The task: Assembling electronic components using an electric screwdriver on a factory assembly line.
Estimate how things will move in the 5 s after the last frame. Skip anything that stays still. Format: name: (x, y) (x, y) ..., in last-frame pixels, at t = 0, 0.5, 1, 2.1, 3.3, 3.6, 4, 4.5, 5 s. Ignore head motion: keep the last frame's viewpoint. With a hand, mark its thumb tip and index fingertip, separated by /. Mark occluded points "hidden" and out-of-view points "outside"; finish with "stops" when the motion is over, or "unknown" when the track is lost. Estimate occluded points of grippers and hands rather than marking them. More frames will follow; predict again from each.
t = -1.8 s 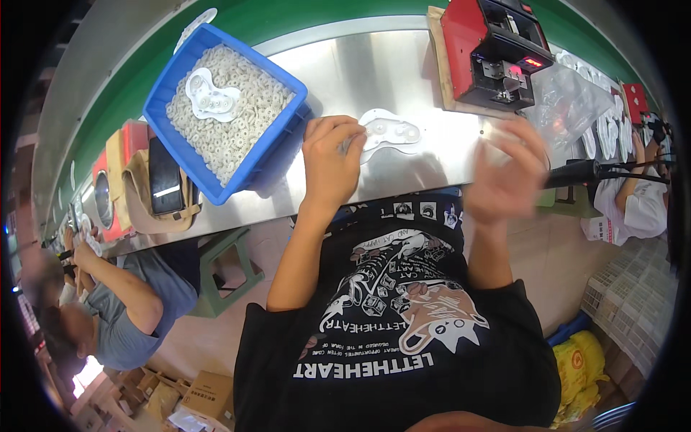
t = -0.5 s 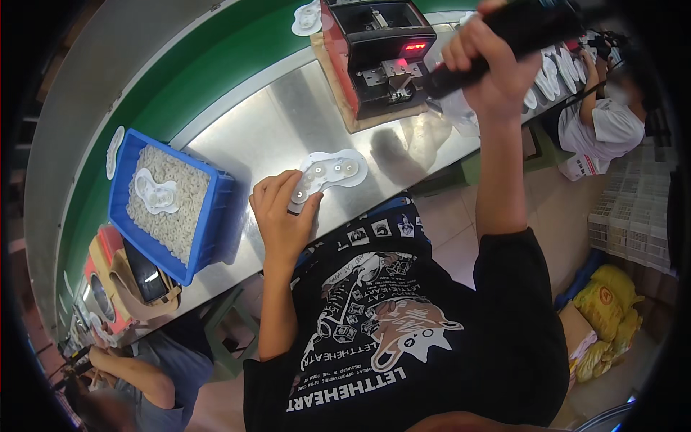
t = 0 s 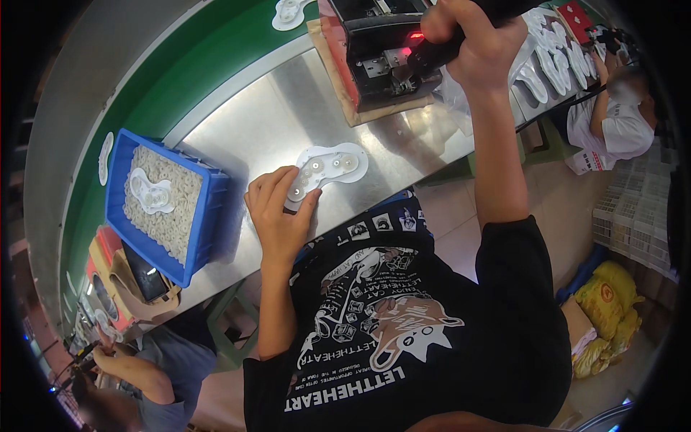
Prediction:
black electric screwdriver: (473, 22) (495, 23) outside (352, 135) (299, 143) (294, 144) (453, 88) (491, 10) (475, 59)
white plastic gear housing: hidden hidden hidden (179, 80) (179, 80) (179, 80) (179, 80) (180, 74) (278, 103)
left hand: (316, 195)/(298, 172) (317, 194)/(299, 172) (318, 193)/(299, 172) (319, 189)/(295, 169) (320, 189)/(298, 168) (319, 190)/(297, 168) (323, 193)/(300, 173) (177, 93)/(165, 94) (256, 124)/(250, 122)

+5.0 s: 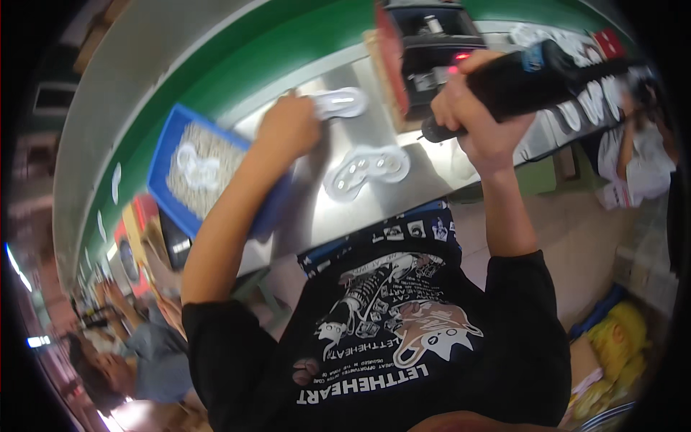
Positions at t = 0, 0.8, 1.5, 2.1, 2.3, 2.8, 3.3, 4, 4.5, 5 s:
black electric screwdriver: (510, 86) (320, 147) (291, 171) (275, 191) (267, 195) (296, 184) (481, 220) (501, 192) (493, 179) (486, 188)
white plastic gear housing: (365, 167) (365, 167) (365, 167) (365, 167) (365, 167) (365, 167) (393, 222) (564, 107) stops
white plastic gear housing: (333, 104) (346, 124) (346, 124) (346, 124) (346, 124) (346, 124) (346, 124) (348, 128) (361, 174) (361, 174)
left hand: (309, 121)/(303, 117) (356, 192)/(334, 176) (358, 191)/(337, 181) (359, 193)/(338, 183) (358, 192)/(338, 183) (356, 193)/(338, 181) (373, 240)/(360, 226) (330, 146)/(311, 114) (297, 182)/(278, 152) (236, 173)/(230, 167)
right hand: (449, 85)/(458, 62) (330, 140)/(329, 115) (325, 142)/(324, 116) (322, 159)/(326, 137) (317, 166)/(323, 144) (327, 178)/(326, 154) (435, 223)/(442, 209) (452, 193)/(459, 172) (449, 182)/(456, 165) (475, 172)/(483, 156)

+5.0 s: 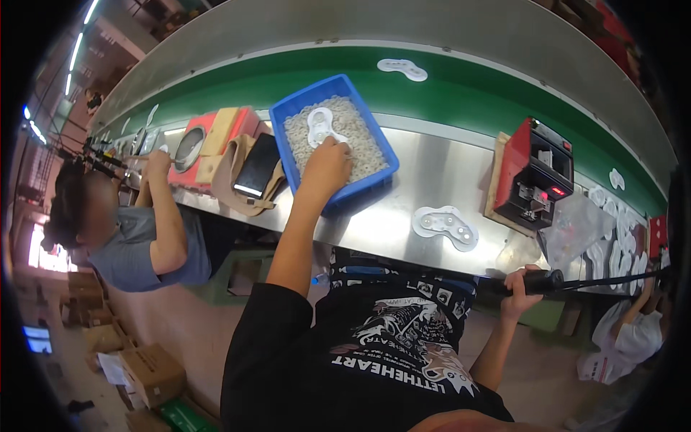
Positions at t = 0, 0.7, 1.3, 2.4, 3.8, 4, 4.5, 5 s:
black electric screwdriver: (527, 283) (530, 277) (533, 272) (558, 288) (558, 288) (558, 288) (558, 288) (541, 274)
left hand: (350, 162)/(347, 154) (356, 166)/(353, 162) (364, 162)/(358, 156) (403, 196)/(401, 195) (431, 222)/(432, 217) (433, 223)/(432, 219) (420, 222)/(426, 217) (423, 218)/(427, 214)
right hand: (517, 275)/(528, 266) (520, 270)/(530, 260) (520, 265)/(528, 262) (526, 289)/(547, 305) (446, 220)/(452, 217) (452, 223)/(457, 219) (564, 290)/(586, 297) (516, 273)/(525, 264)

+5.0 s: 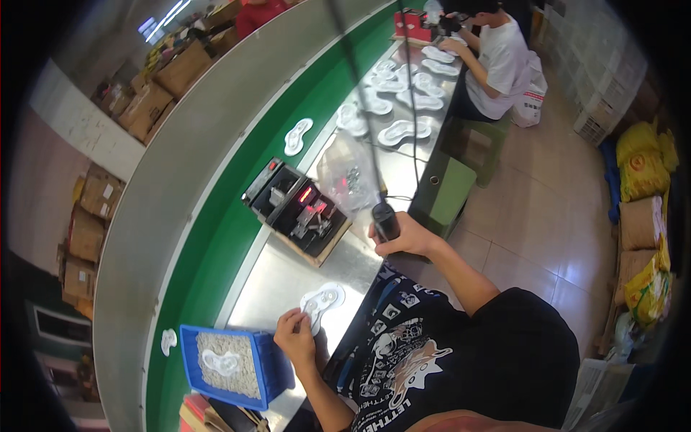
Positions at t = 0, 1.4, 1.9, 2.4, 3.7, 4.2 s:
black electric screwdriver: (385, 222) (293, 166) (294, 171) (297, 165) (315, 163) (314, 163)
right hand: (377, 250)/(374, 235) (283, 186)/(283, 169) (284, 193)/(284, 177) (287, 183)/(284, 163) (299, 175)/(300, 159) (299, 175)/(302, 160)

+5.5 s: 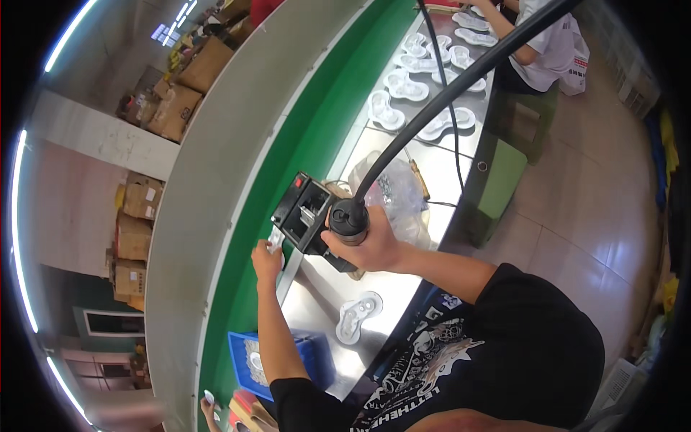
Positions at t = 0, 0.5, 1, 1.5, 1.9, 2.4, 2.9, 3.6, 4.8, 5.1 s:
black electric screwdriver: (348, 224) (341, 214) (307, 190) (352, 182) (348, 192) (352, 196) (346, 193) (325, 194) (297, 332) (304, 316)
white plastic gear housing: (275, 239) (322, 287) stops
left hand: (279, 250)/(269, 245) (323, 300)/(309, 291) (329, 292)/(314, 286) (333, 296)/(318, 289) (332, 294)/(316, 287) (331, 295)/(315, 288) (332, 295)/(316, 287) (333, 294)/(317, 286) (337, 290)/(319, 283) (337, 288)/(319, 284)
right hand: (326, 240)/(331, 223) (323, 230)/(329, 218) (281, 206)/(282, 192) (325, 202)/(325, 177) (319, 195)/(320, 174) (321, 194)/(324, 175) (313, 188)/(316, 169) (305, 211)/(308, 195) (306, 348)/(298, 337) (296, 328)/(290, 313)

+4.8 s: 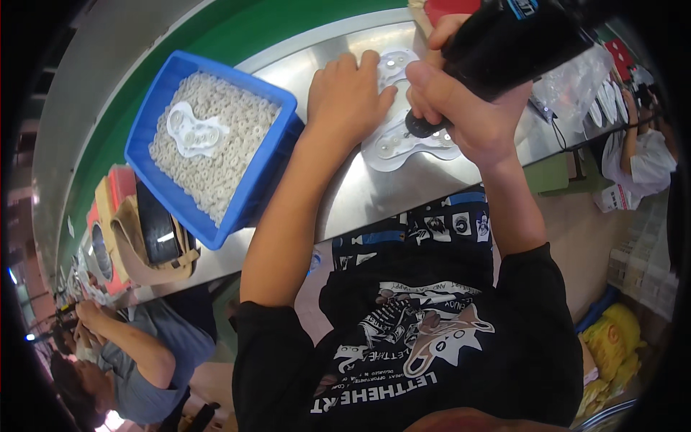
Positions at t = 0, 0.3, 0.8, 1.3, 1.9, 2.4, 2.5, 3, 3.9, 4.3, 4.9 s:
black electric screwdriver: (502, 49) (483, 49) (466, 56) (376, 75) (592, 24) (569, 18) (572, 24) (511, 37) (487, 45) (460, 44) (543, 111)
white plastic gear housing: (408, 140) (408, 140) (408, 140) (408, 140) (408, 140) (408, 140) (408, 140) (408, 140) (408, 140) (408, 140) (431, 131)
left hand: (389, 93)/(371, 67) (394, 90)/(375, 67) (393, 85)/(377, 49) (398, 97)/(390, 66) (408, 106)/(374, 54) (404, 106)/(375, 59) (404, 103)/(374, 58) (403, 92)/(380, 57) (410, 94)/(390, 57) (394, 86)/(386, 57) (420, 111)/(388, 65)
right hand: (430, 100)/(459, 60) (404, 55)/(425, 25) (393, 62)/(414, 36) (356, 119)/(356, 66) outside outside/(546, 3) outside/(542, 5) (439, 63)/(466, 28) (427, 83)/(450, 50) (377, 104)/(383, 75) (479, 118)/(499, 88)

